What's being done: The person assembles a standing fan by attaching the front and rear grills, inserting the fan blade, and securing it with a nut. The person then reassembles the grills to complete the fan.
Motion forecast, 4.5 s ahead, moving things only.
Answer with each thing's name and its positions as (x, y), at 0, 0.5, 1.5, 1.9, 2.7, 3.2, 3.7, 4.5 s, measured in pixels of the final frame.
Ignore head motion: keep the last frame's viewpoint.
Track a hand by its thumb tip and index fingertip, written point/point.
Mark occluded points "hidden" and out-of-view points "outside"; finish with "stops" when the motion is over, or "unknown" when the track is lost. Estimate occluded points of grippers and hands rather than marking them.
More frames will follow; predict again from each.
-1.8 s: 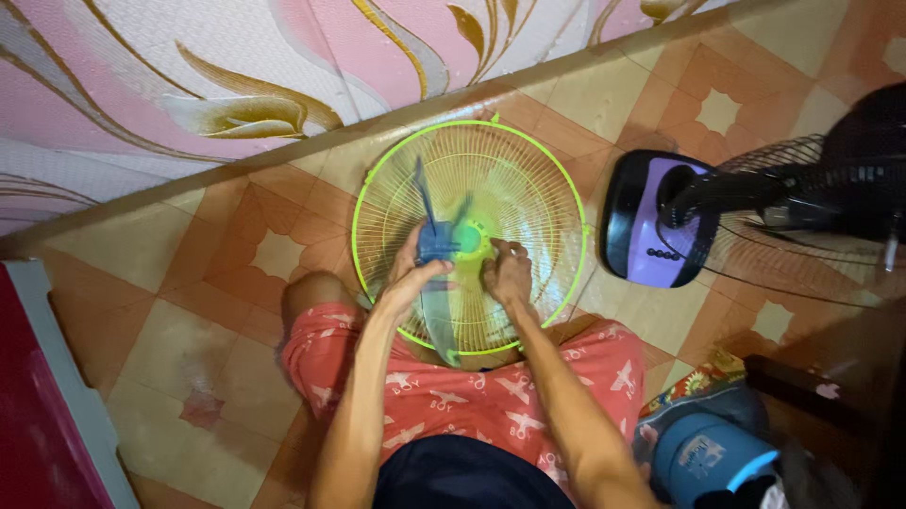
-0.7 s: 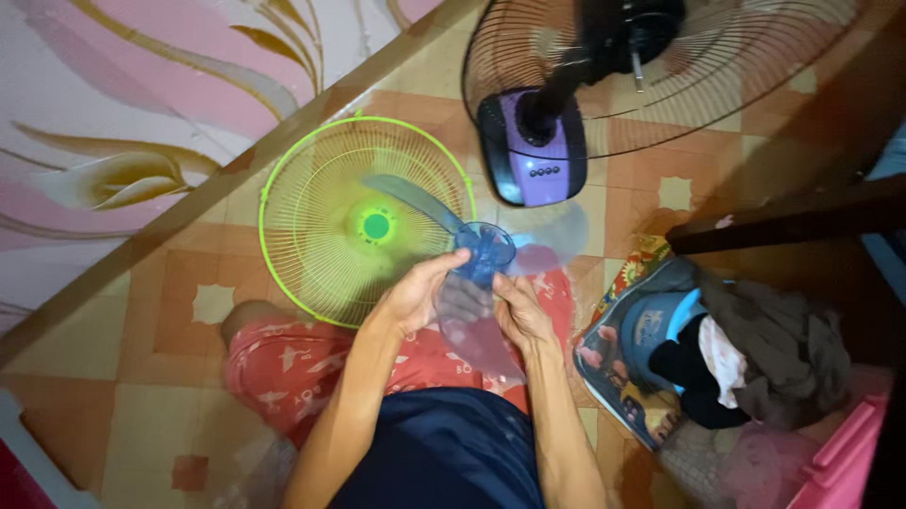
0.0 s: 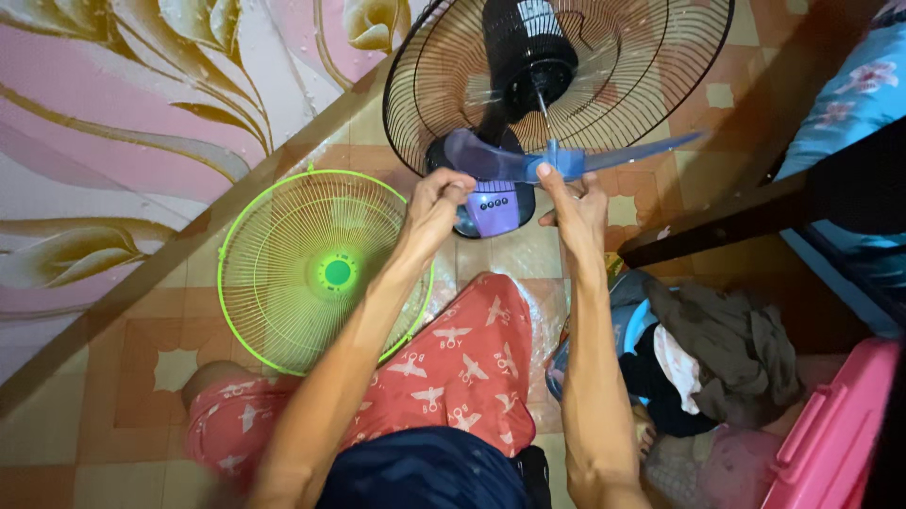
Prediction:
translucent blue fan blade: (553, 164) (555, 145) (552, 108) stops
left hand: (458, 184)/(470, 187) (446, 183)/(463, 184) (463, 189)/(474, 190) (495, 126)/(501, 121) (542, 223)/(546, 188) (515, 186)/(544, 144) (544, 121)/(527, 90) (546, 122)/(546, 96)
right hand: (545, 168)/(557, 171) (544, 148)/(551, 150) (529, 105)/(577, 113) (520, 122)/(590, 89) (555, 190)/(552, 170) (535, 183)/(538, 175) (559, 139)/(572, 137) (557, 139)/(570, 137)

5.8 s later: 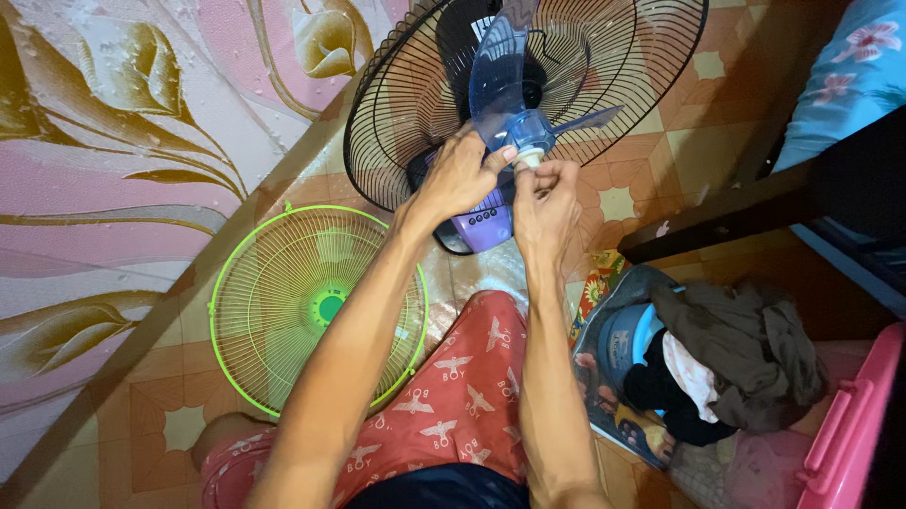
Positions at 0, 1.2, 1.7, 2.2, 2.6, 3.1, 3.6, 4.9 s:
right hand: (534, 157)/(534, 177) (526, 163)/(538, 162) (532, 157)/(538, 163) (529, 161)/(540, 160) (532, 157)/(529, 170) (523, 161)/(536, 167) (532, 157)/(534, 170) (532, 158)/(529, 171)

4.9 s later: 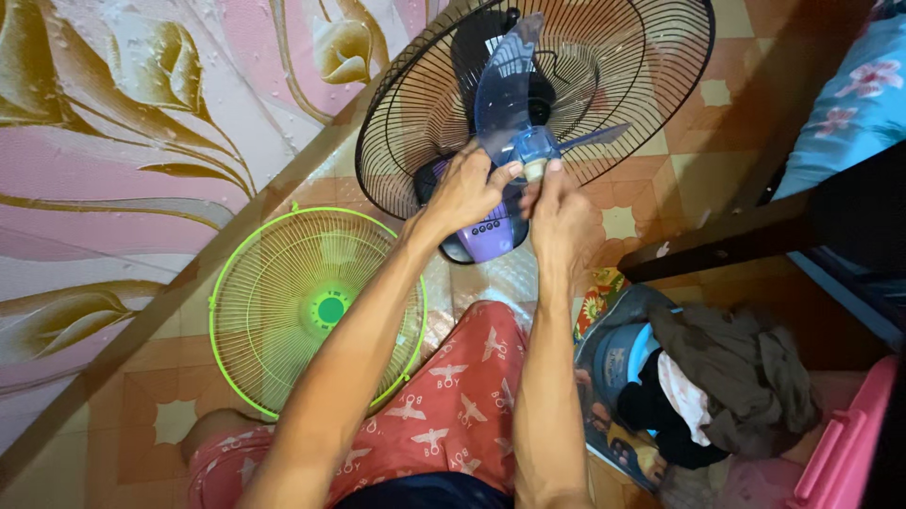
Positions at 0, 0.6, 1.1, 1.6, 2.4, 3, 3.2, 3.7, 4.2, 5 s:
translucent blue fan blade: (532, 147) (534, 148) (535, 149) (534, 149) (532, 147) (520, 155) (521, 158) (518, 157) (517, 171) (517, 171)
small white blade nut: (535, 170) (539, 169) (537, 169) (535, 169) (531, 166) (524, 174) (524, 175) (517, 183) (498, 207) (498, 207)
left hand: (514, 167)/(513, 141) (515, 168)/(514, 141) (516, 167)/(512, 140) (514, 168)/(513, 137) (510, 167)/(510, 133) (504, 176)/(506, 141) (504, 179)/(508, 144) (501, 177)/(503, 144) (373, 285)/(376, 277) (246, 398)/(219, 397)
right hand: (543, 172)/(539, 184) (541, 173)/(539, 182) (537, 168)/(545, 178) (552, 162)/(530, 186) (543, 157)/(519, 180) (534, 168)/(516, 177) (526, 170)/(519, 182) (514, 183)/(528, 183) (412, 293)/(412, 292) (432, 339)/(432, 344)

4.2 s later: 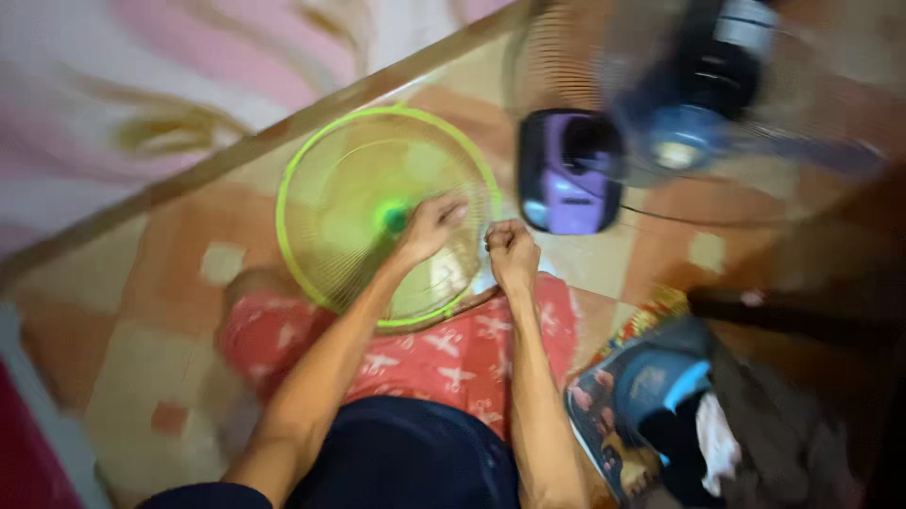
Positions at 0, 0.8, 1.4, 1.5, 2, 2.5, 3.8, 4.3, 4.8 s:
lime green front fan grill: (395, 219) (393, 233) (389, 238) (394, 246) (411, 268) (509, 285) (626, 181) (624, 169) (611, 160)
left hand: (461, 210)/(463, 204) (302, 275)/(277, 265) (225, 231)/(220, 205) (212, 224)/(211, 194) (243, 168)/(275, 174) (322, 116)/(351, 143) (463, 77)/(474, 75) (465, 60)/(467, 68) outside/(511, 6)
right hand: (497, 231)/(495, 231) (481, 285)/(478, 290) (510, 294)/(505, 304) (522, 299)/(515, 306) (549, 318)/(534, 317) (674, 312)/(646, 307) (820, 224)/(805, 206) outside (889, 144)/(872, 129)

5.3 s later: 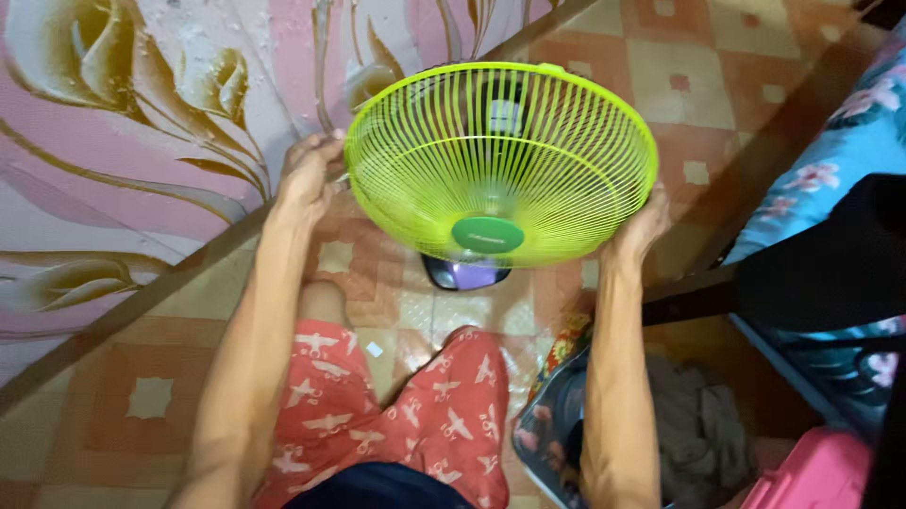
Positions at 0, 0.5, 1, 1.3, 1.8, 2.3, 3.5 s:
lime green front fan grill: (487, 235) (482, 239) (488, 247) (483, 245) (483, 242) (482, 242) (468, 253)
left hand: (340, 137)/(345, 140) (349, 116)/(347, 122) (348, 120)/(348, 127) (341, 114)/(340, 125) (341, 144)/(340, 147) (339, 146)/(344, 164) (352, 222)/(369, 225)
right hand: (660, 188)/(641, 171) (639, 213)/(619, 209) (646, 212)/(623, 206) (644, 217)/(622, 210) (666, 205)/(657, 191) (663, 210)/(640, 198) (552, 253)/(520, 248)

